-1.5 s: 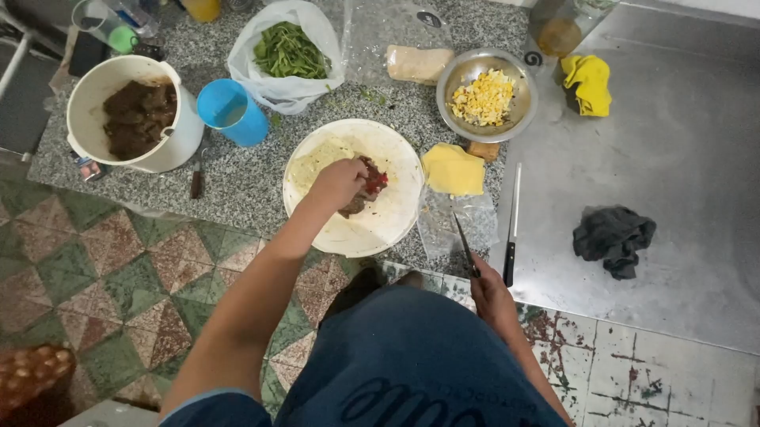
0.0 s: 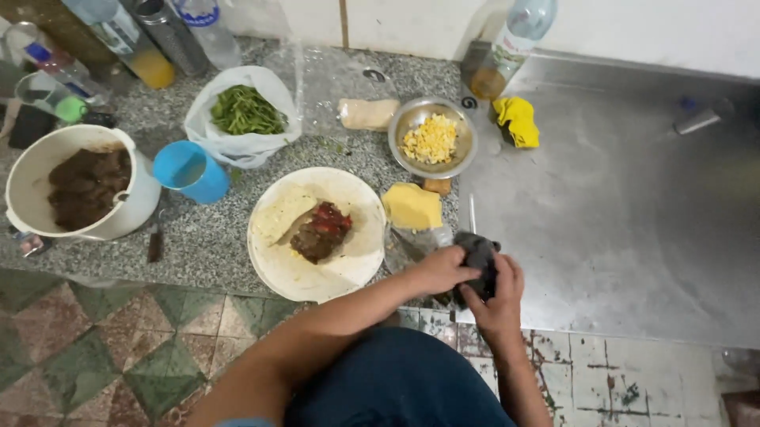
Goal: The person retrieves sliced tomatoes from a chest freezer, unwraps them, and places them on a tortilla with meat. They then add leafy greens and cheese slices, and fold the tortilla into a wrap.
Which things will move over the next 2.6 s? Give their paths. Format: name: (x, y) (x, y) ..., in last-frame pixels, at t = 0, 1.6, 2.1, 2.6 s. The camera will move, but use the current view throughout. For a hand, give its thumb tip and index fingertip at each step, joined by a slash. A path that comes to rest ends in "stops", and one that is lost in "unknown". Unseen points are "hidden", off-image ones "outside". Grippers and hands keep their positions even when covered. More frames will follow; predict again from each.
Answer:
left hand: (490, 271)/(461, 272) outside outside outside

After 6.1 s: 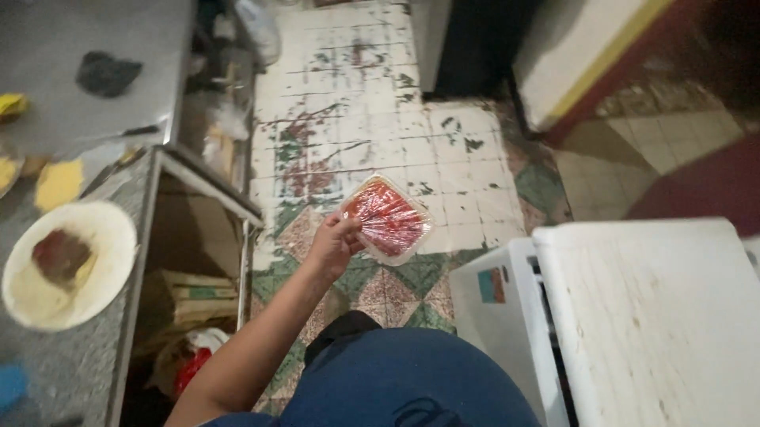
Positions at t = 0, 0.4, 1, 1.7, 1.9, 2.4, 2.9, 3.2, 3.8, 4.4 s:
plastic-wrapped tray of red slices: (386, 219) (287, 194) (171, 119) (135, 59) (135, 61) (94, 23) (112, 56) (111, 63) (100, 60) (110, 65)
left hand: (365, 218)/(351, 218) (254, 199)/(248, 195) (96, 129)/(103, 128) (86, 74)/(102, 79) (94, 84)/(99, 86) (49, 45)/(64, 49) (113, 96)/(118, 98) (99, 89)/(103, 89) (114, 79)/(101, 70) (134, 59)/(130, 48)

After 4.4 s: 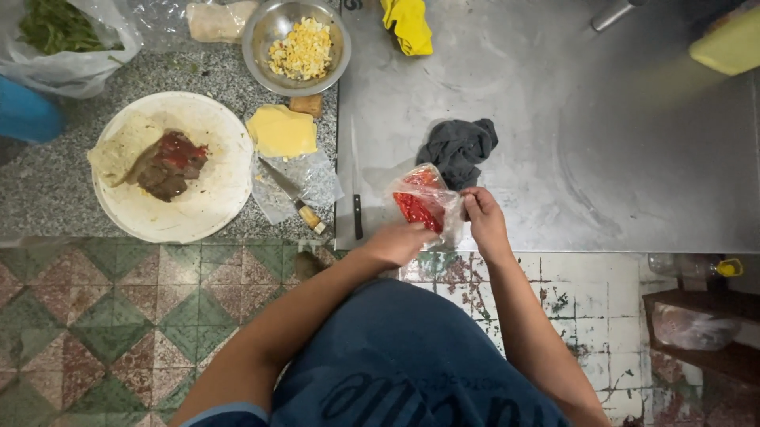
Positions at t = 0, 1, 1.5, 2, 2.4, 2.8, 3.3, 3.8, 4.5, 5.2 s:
wooden-handled knife: (293, 196) (293, 196) (293, 196) (293, 196) (293, 196) (293, 196) (293, 196) (293, 196) (297, 184) (230, 224)
red tomato slice: hidden hidden hidden hidden (424, 194) (392, 194) (371, 191) (277, 219) (173, 214) (173, 216)
left hand: (420, 246)/(440, 236) (436, 226)/(435, 226) (413, 204)/(413, 202) (432, 207)/(429, 204) (414, 200)/(418, 197) (383, 186)/(383, 181) (374, 189)/(375, 184) (274, 215)/(276, 211) (172, 242)/(173, 232) (169, 213)/(159, 215)
right hand: (470, 195)/(461, 193) (446, 243)/(449, 224) (447, 235)/(447, 220) (429, 210)/(431, 197) (434, 211)/(435, 202) (441, 218)/(440, 210) (430, 246)/(432, 205) (345, 231)/(338, 214) (275, 219)/(279, 192) (208, 246)/(203, 219)

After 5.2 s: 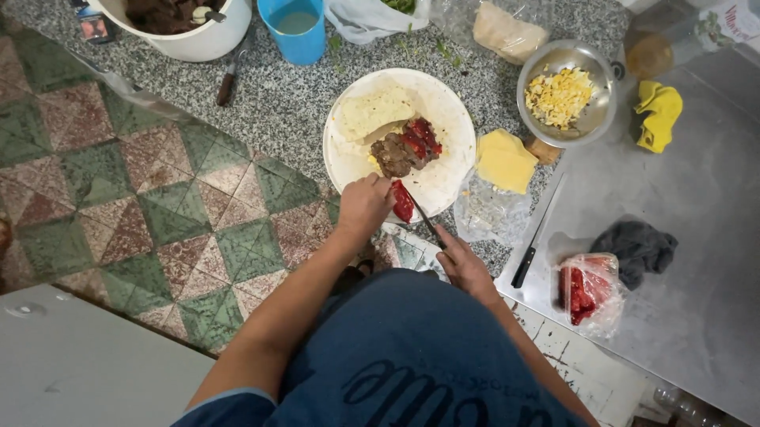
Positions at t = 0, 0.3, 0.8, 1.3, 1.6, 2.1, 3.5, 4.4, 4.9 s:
wooden-handled knife: (429, 225) (420, 224) (412, 216) (422, 223) (423, 223) (440, 226) (453, 231) (441, 229) (446, 229)
red tomato slice: (401, 202) (393, 202) (397, 205) (398, 203) (397, 202) (404, 190) (414, 147) stops
left hand: (394, 195)/(385, 193) (376, 197)/(371, 195) (386, 203)/(389, 195) (387, 203)/(388, 196) (383, 213)/(388, 205) (406, 210)/(402, 209) (406, 157)/(415, 142) (394, 151)/(393, 150) (406, 148)/(405, 146)
right hand: (434, 252)/(435, 222) (427, 252)/(420, 221) (424, 234)/(412, 209) (446, 246)/(433, 219) (442, 252)/(430, 222) (452, 255)/(445, 225) (462, 264)/(464, 235) (449, 250)/(449, 221) (451, 253)/(455, 223)

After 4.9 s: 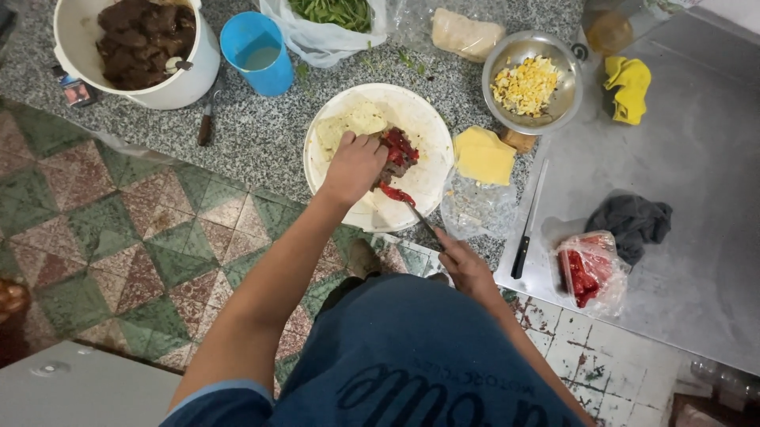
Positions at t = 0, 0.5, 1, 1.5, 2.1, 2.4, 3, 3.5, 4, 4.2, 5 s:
wooden-handled knife: (431, 231) (456, 216) (458, 205) stops
red tomato slice: (391, 155) (387, 159) (369, 162) stops
cut strip of red tomato: (398, 195) (398, 195) (400, 196) (388, 184) (374, 171) (373, 172) stops
left hand: (380, 159)/(379, 156) (372, 170)/(381, 157) (390, 194)/(389, 193) (395, 191)/(388, 193) (359, 178)/(361, 175) (348, 177)/(357, 161) (346, 159)/(347, 160) (319, 109)/(324, 103) outside outside outside
right hand: (438, 254)/(438, 224) (459, 248)/(463, 219) (457, 240)/(462, 212) (405, 216)/(403, 193) (393, 177)/(386, 173) (395, 190)/(384, 173) (386, 198)/(376, 170) (386, 166)/(383, 139) outside outside outside

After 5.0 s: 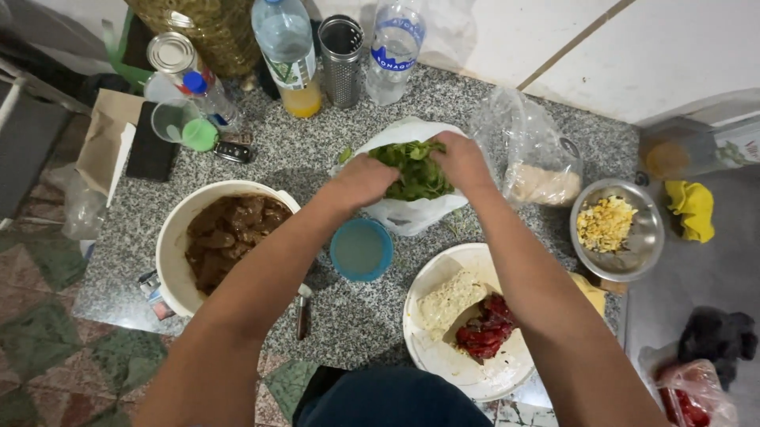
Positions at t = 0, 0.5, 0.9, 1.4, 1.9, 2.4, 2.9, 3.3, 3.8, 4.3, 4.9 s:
handful of leafy greens: hidden hidden hidden (429, 168) (436, 181) (474, 192) (544, 283) (539, 331) (529, 342) (518, 335) (524, 335)
left hand: (385, 184)/(388, 187) (436, 175)/(451, 126) (413, 164)/(413, 164) (423, 178)/(419, 156) (420, 171)/(419, 179) (415, 229)/(409, 233) (419, 240)/(412, 246) (537, 328)/(524, 286) (524, 336)/(534, 319) (500, 327)/(516, 313) (511, 339)/(514, 329)
right hand: (432, 153)/(431, 146) (450, 165)/(452, 156) (444, 190)/(431, 164) (437, 178)/(429, 170) (434, 181)/(421, 176) (472, 182)/(464, 186) (552, 270)/(542, 269) (548, 326)/(537, 310) (543, 346)/(541, 319) (539, 342)/(536, 329) (519, 344)/(523, 336)

